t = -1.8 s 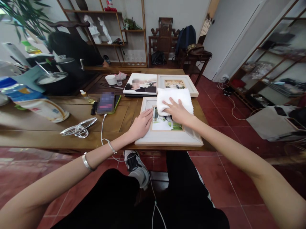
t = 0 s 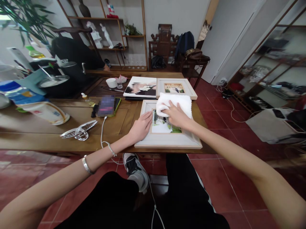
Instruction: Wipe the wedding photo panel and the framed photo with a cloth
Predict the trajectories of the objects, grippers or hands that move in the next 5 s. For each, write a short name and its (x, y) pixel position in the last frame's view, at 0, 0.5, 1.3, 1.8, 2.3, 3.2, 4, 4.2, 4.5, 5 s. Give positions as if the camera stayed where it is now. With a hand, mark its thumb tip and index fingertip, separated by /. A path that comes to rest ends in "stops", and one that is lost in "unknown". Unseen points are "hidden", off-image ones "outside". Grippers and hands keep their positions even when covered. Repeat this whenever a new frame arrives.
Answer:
white fluffy cloth: (174, 105) (171, 102) (163, 106) (162, 127) (199, 129) (164, 102) (187, 103) (187, 106) (193, 123) (186, 104)
left hand: (152, 121)/(155, 114) (152, 121)/(155, 115) (148, 116)/(147, 105) (144, 115)/(151, 112) (150, 121)/(155, 115) stops
right hand: (172, 117)/(158, 111) (168, 112)/(159, 110) (153, 118)/(150, 116) (155, 144)/(148, 138) (197, 145)/(184, 141) (167, 111)/(157, 111) (189, 110)/(178, 107) (187, 117)/(176, 114) (194, 136)/(180, 134) (186, 116)/(176, 110)

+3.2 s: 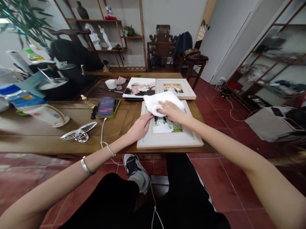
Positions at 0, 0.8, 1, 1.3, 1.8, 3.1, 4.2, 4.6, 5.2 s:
white fluffy cloth: (164, 103) (186, 103) (185, 106) (192, 123) (185, 104) (182, 112) (183, 115) (180, 135) (180, 107)
right hand: (166, 111)/(156, 111) (188, 110)/(177, 107) (186, 117)/(175, 115) (193, 135)/(180, 134) (185, 116)/(175, 110) (179, 124)/(168, 118) (179, 127)/(169, 123) (182, 152)/(164, 144) (178, 119)/(167, 114)

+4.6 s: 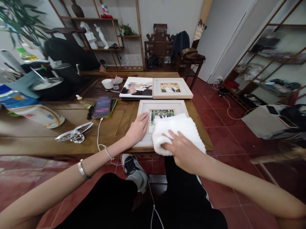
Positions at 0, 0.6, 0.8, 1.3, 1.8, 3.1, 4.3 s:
white fluffy cloth: (177, 134) (177, 106) (182, 126) (178, 109) (179, 128) (173, 131) (169, 113)
right hand: (179, 151)/(161, 143) (175, 118)/(164, 113) (184, 140)/(167, 137) (177, 121)/(165, 113) (182, 143)/(164, 140) (177, 146)/(158, 141) (168, 126)/(155, 118)

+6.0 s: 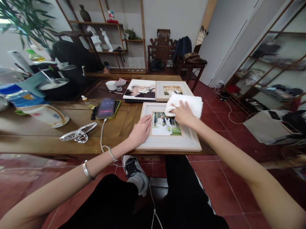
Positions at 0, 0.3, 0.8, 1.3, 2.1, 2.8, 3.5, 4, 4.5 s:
white fluffy cloth: (184, 105) (184, 105) (163, 116) (169, 132) (197, 125) (183, 114) (185, 108) (191, 129) (184, 107)
left hand: (150, 124)/(154, 118) (151, 123)/(154, 118) (146, 118)/(148, 112) (149, 121)/(151, 117) (154, 124)/(156, 118) (153, 124)/(155, 117) stops
right hand: (177, 115)/(170, 112) (180, 115)/(169, 112) (155, 132)/(149, 129) (169, 150)/(157, 146) (202, 139)/(185, 134) (181, 126)/(171, 123) (178, 119)/(172, 112) (186, 143)/(175, 138) (182, 119)/(173, 111)

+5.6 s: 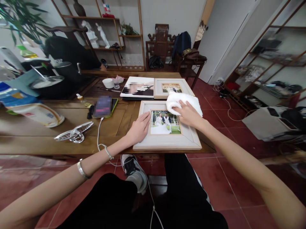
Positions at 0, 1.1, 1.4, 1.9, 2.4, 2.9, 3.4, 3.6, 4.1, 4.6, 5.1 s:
white fluffy cloth: (184, 104) (182, 114) (187, 139) (173, 104) (175, 103) (170, 102) (177, 101) (189, 105) (192, 132) (195, 129) (167, 112)
right hand: (182, 116)/(172, 109) (180, 128)/(167, 121) (188, 157)/(168, 149) (170, 115)/(158, 109) (174, 112)/(163, 109) (166, 111)/(158, 112) (175, 111)/(164, 109) (188, 115)/(176, 112) (186, 148)/(176, 143) (191, 146)/(180, 142) (159, 126)/(152, 120)

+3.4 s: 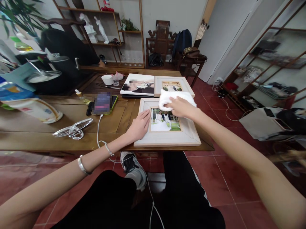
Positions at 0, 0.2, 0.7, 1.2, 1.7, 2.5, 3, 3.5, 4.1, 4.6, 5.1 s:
white fluffy cloth: (176, 100) (189, 104) (191, 130) (194, 128) (167, 110) (195, 123) (156, 103) (183, 101) (184, 94) (187, 110) (191, 124)
right hand: (174, 109)/(164, 107) (187, 114)/(175, 111) (185, 146)/(175, 141) (189, 144)/(179, 140) (159, 124)/(152, 118) (196, 137)/(182, 132) (158, 112)/(146, 110) (185, 108)/(175, 111) (192, 105)/(181, 101) (187, 121)/(176, 119) (195, 139)/(180, 133)

